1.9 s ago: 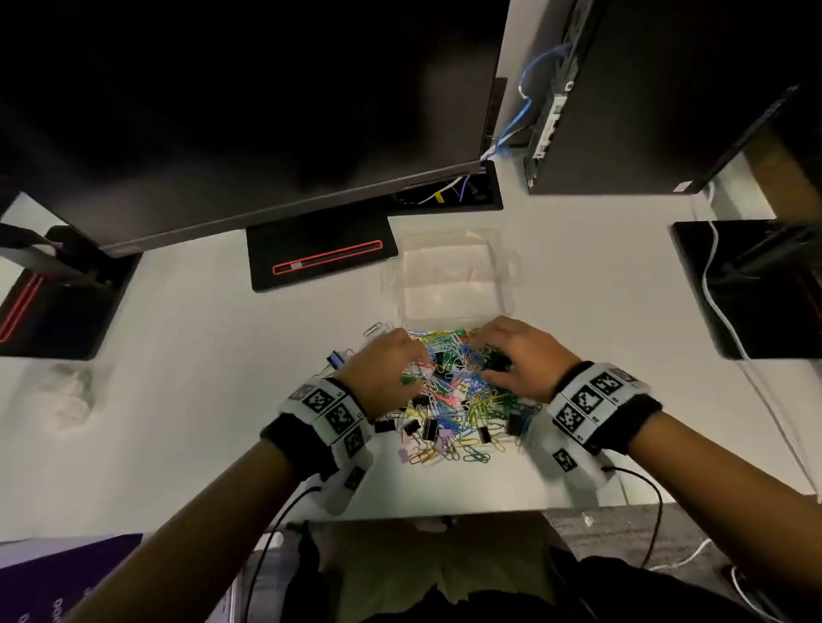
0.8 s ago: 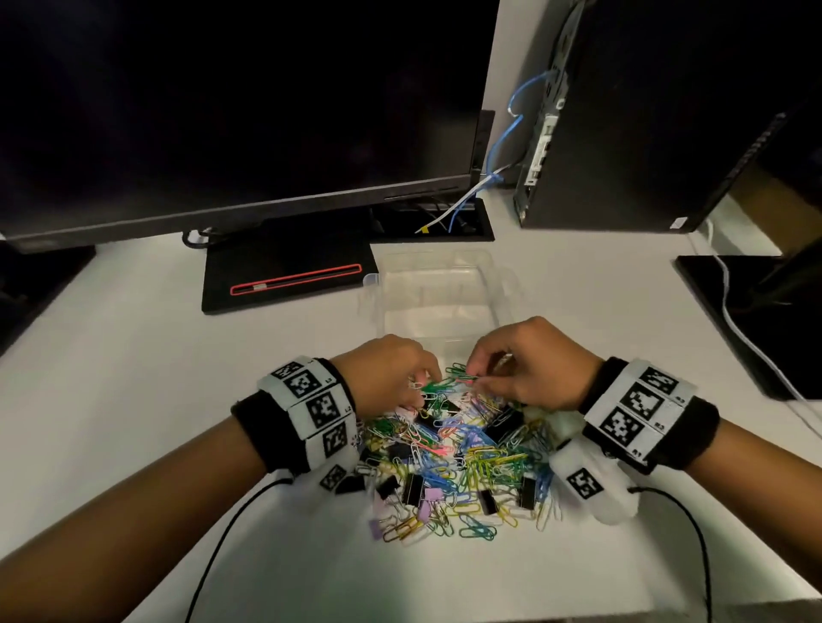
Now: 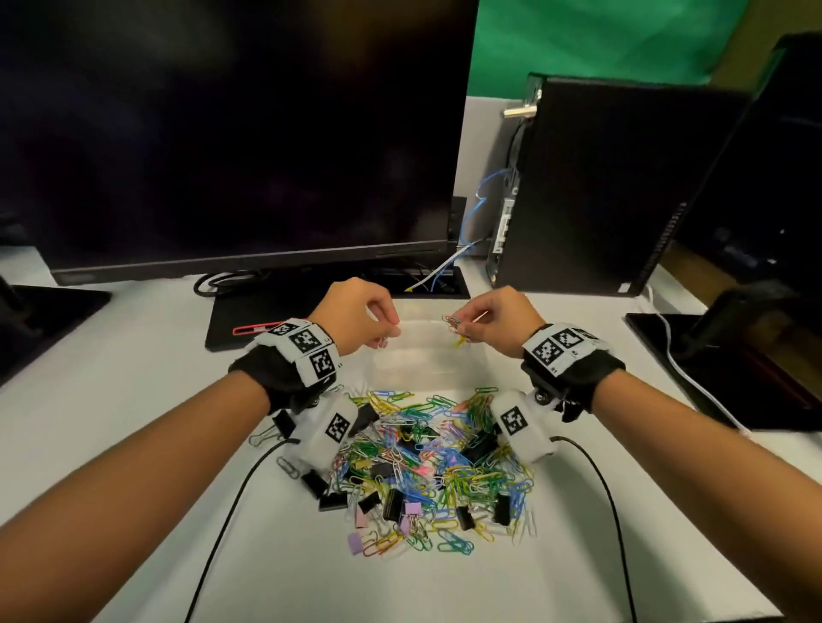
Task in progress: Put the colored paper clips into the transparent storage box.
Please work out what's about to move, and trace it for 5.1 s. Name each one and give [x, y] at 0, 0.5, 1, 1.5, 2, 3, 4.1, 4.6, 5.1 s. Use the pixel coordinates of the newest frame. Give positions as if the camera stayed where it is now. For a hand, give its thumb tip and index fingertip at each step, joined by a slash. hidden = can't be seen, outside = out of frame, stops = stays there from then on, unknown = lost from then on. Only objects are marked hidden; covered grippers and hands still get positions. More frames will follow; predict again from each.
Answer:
large black binder clip: [482, 448] [482, 448] [482, 448] [482, 448] [482, 448] [482, 448] [466, 421] [449, 416] [449, 416]
bunch of colored paper clips: [457, 331] [447, 359] [447, 359] [447, 359] hidden hidden hidden hidden hidden
bunch of colored paper clips: hidden hidden hidden [445, 441] [441, 376] hidden hidden hidden hidden
bunch of colored paper clips: hidden hidden hidden hidden [392, 382] [436, 362] hidden hidden hidden
bunch of colored paper clips: hidden hidden hidden hidden hidden hidden [492, 402] [450, 349] [444, 356]
small purple clip: hidden hidden hidden hidden hidden hidden [442, 423] [424, 365] [417, 330]
left hand: [399, 330]/[394, 325] [409, 324]/[422, 325] [402, 440]/[419, 397] [404, 421]/[414, 403] [398, 388]/[398, 387] [418, 364]/[442, 359] [432, 424]/[448, 419] [417, 371]/[425, 365] [416, 333]/[417, 335]
right hand: [459, 328]/[454, 326] [470, 329]/[449, 331] [444, 468]/[427, 413] [441, 450]/[433, 445] [444, 382]/[438, 376] [523, 469]/[512, 451] [489, 422]/[484, 417] [451, 345]/[445, 337] [483, 376]/[470, 374]

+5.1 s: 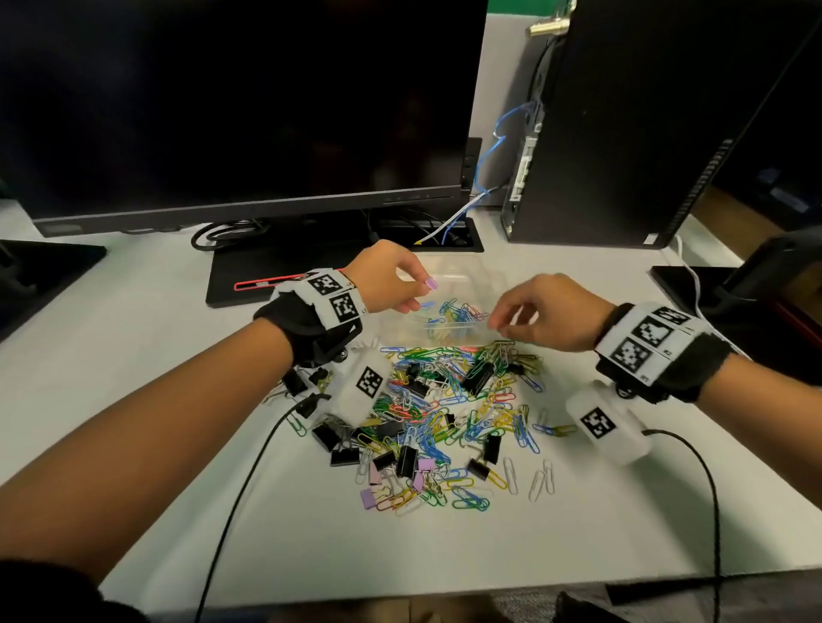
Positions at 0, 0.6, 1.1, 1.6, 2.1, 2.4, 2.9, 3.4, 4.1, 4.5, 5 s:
large black binder clip: [478, 376] [478, 376] [478, 376] [478, 376] [478, 376] [478, 376] [478, 376] [473, 369] [571, 403] stops
bunch of colored paper clips: hidden hidden hidden [486, 391] [471, 282] [453, 297] hidden hidden hidden hidden hidden
bunch of colored paper clips: hidden hidden hidden [438, 394] [415, 279] [414, 283] hidden hidden hidden hidden hidden
left hand: [429, 288]/[430, 289] [406, 393]/[419, 372] [438, 448]/[453, 394] [436, 396]/[433, 392] [425, 280]/[429, 274] [416, 280]/[420, 272] [440, 320]/[451, 316] [434, 380]/[442, 361] [429, 379]/[435, 364] [399, 368]/[409, 348] [387, 352]/[393, 331]
right hand: [501, 332]/[487, 331] [538, 463]/[497, 380] [483, 441]/[456, 390] [479, 408]/[478, 400] [462, 296]/[458, 287] [448, 290]/[439, 285] [493, 344]/[480, 339] [454, 388]/[464, 359] [573, 429]/[567, 398] [482, 381]/[458, 340] [474, 386]/[454, 375]

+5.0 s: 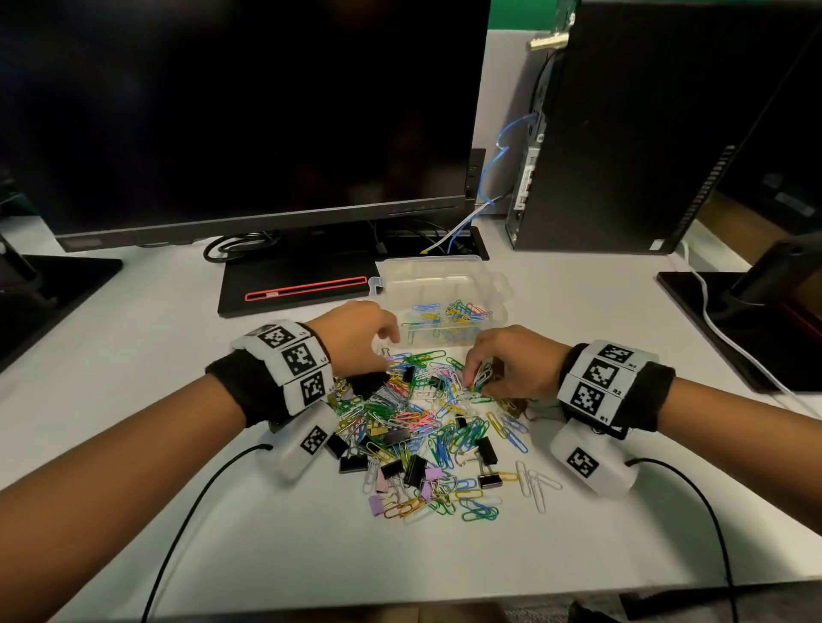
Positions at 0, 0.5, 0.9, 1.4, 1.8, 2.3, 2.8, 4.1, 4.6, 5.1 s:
bunch of colored paper clips: [482, 378] [507, 351] [480, 297] [462, 310] hidden hidden hidden hidden hidden hidden
bunch of colored paper clips: hidden hidden [463, 394] [424, 358] [417, 309] [427, 300] hidden hidden hidden hidden
bunch of colored paper clips: hidden hidden hidden hidden hidden hidden [499, 407] [482, 307] hidden hidden
bunch of colored paper clips: hidden hidden hidden hidden hidden hidden [459, 396] [458, 340] hidden hidden
left hand: [393, 360]/[399, 339] [478, 402]/[483, 360] [465, 396]/[466, 381] [445, 331]/[442, 332] [418, 282]/[421, 283] [427, 274]/[436, 270] [455, 389]/[469, 380] [460, 346]/[463, 340] [435, 295]/[443, 298] [453, 381]/[467, 376]
right hand: [480, 393]/[460, 383] [509, 365]/[490, 360] [483, 301]/[471, 291] [479, 290]/[452, 296] [477, 334]/[466, 336] [524, 461]/[479, 374] [500, 454]/[470, 406] [481, 315]/[478, 302] [513, 312]/[500, 315] [497, 474]/[478, 449]

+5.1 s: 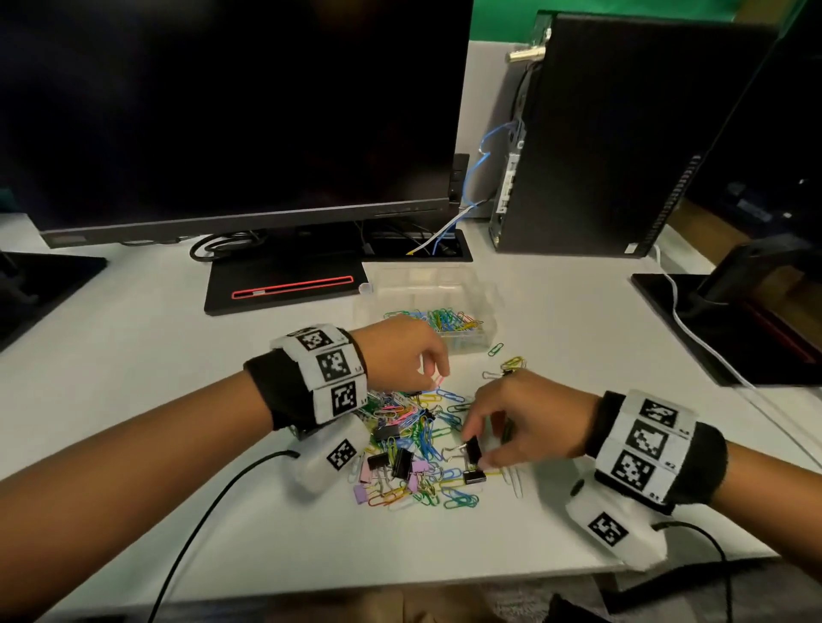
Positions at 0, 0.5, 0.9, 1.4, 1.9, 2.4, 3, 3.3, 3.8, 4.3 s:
medium black binder clip: [473, 450] [510, 434] [571, 441] [569, 444] stops
small black binder clip: hidden [415, 389] [419, 384] [423, 378] [425, 373] [428, 367] [283, 358] hidden hidden hidden
left hand: [436, 375]/[450, 370] [416, 393]/[433, 380] [416, 396]/[415, 385] [434, 383]/[436, 392] [458, 418]/[430, 401] [442, 379]/[431, 382] [298, 374]/[289, 376] [325, 360]/[315, 332] [428, 410]/[453, 383] [407, 434]/[426, 380]
right hand: [477, 463]/[459, 440] [508, 448]/[495, 435] [569, 455]/[569, 452] [476, 473]/[450, 464] [514, 381]/[504, 368] [544, 375]/[538, 369] [526, 459]/[522, 442] [555, 443]/[555, 439] [496, 421]/[487, 412] [439, 443]/[423, 383]

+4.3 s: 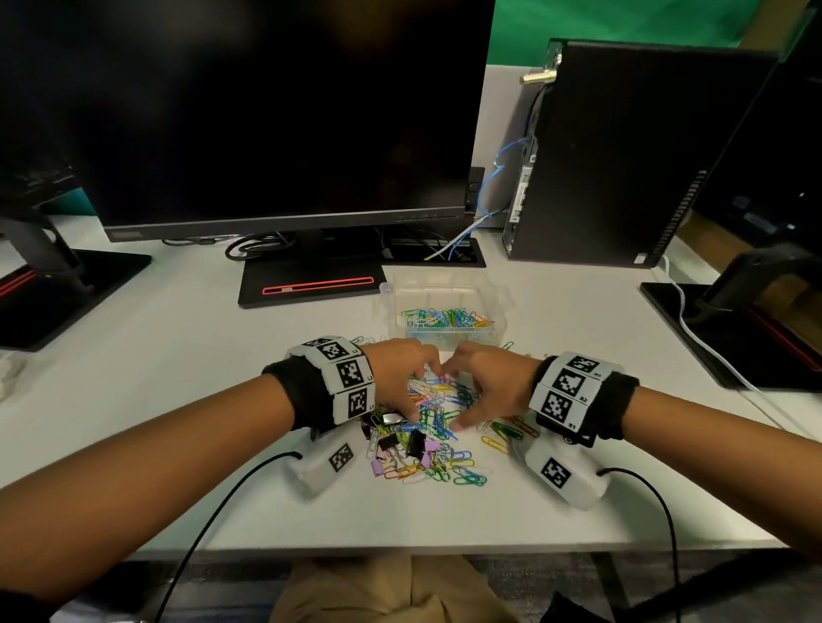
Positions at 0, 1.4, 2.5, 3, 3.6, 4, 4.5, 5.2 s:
bunch of colored paper clips: hidden [483, 409] [476, 315] [470, 312] hidden hidden hidden hidden
bunch of colored paper clips: hidden hidden [429, 359] [425, 279] [436, 313] hidden hidden hidden
left hand: [421, 417]/[439, 371] [457, 424]/[471, 394] [434, 373]/[438, 364] [434, 288]/[433, 279] [423, 302]/[441, 303] [381, 392]/[385, 385] [379, 415]/[378, 388] [383, 400]/[404, 376]
right hand: [450, 426]/[436, 374] [490, 439]/[460, 369] [470, 332]/[469, 325] [467, 302]/[463, 304] [494, 400]/[474, 378] [439, 399]/[417, 390] [397, 414]/[377, 397] [429, 403]/[415, 384]

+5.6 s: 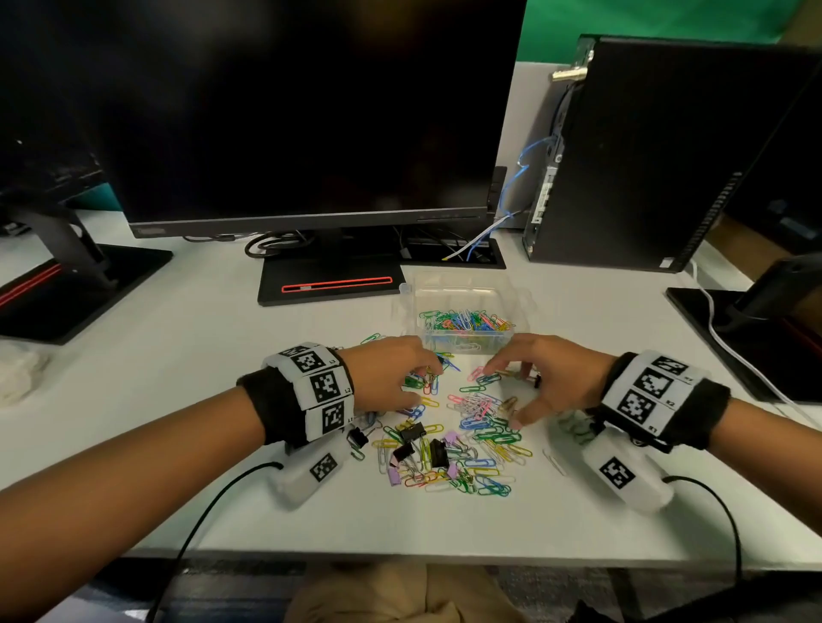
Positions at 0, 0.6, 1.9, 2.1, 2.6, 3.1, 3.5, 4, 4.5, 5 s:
black binder clip: [412, 433] [412, 433] [412, 433] [412, 433] [412, 433] [412, 433] [413, 432] [397, 402] [396, 405] hidden
medium black binder clip: [439, 453] [439, 453] [439, 453] [439, 453] [439, 453] [439, 453] [439, 453] [458, 424] [460, 409] hidden
bunch of colored paper clips: hidden [487, 415] [454, 318] [454, 318] hidden hidden hidden hidden hidden hidden
bunch of colored paper clips: hidden hidden [471, 404] [476, 400] [499, 327] [472, 323] hidden hidden hidden hidden
left hand: [427, 395]/[447, 364] [491, 450]/[474, 393] [454, 289]/[459, 296] [457, 283]/[464, 293] [451, 383]/[452, 369] [397, 435]/[435, 421] [412, 437]/[432, 419] [395, 422]/[405, 391] [413, 420]/[411, 428] [440, 463]/[407, 446]
right hand: [506, 422]/[479, 371] [499, 439]/[475, 380] [479, 409]/[472, 401] [483, 410]/[473, 399] [511, 332]/[505, 327] [485, 315]/[468, 316] [441, 469]/[437, 436] [443, 444]/[431, 422] [439, 431]/[414, 418] [449, 414]/[447, 410]

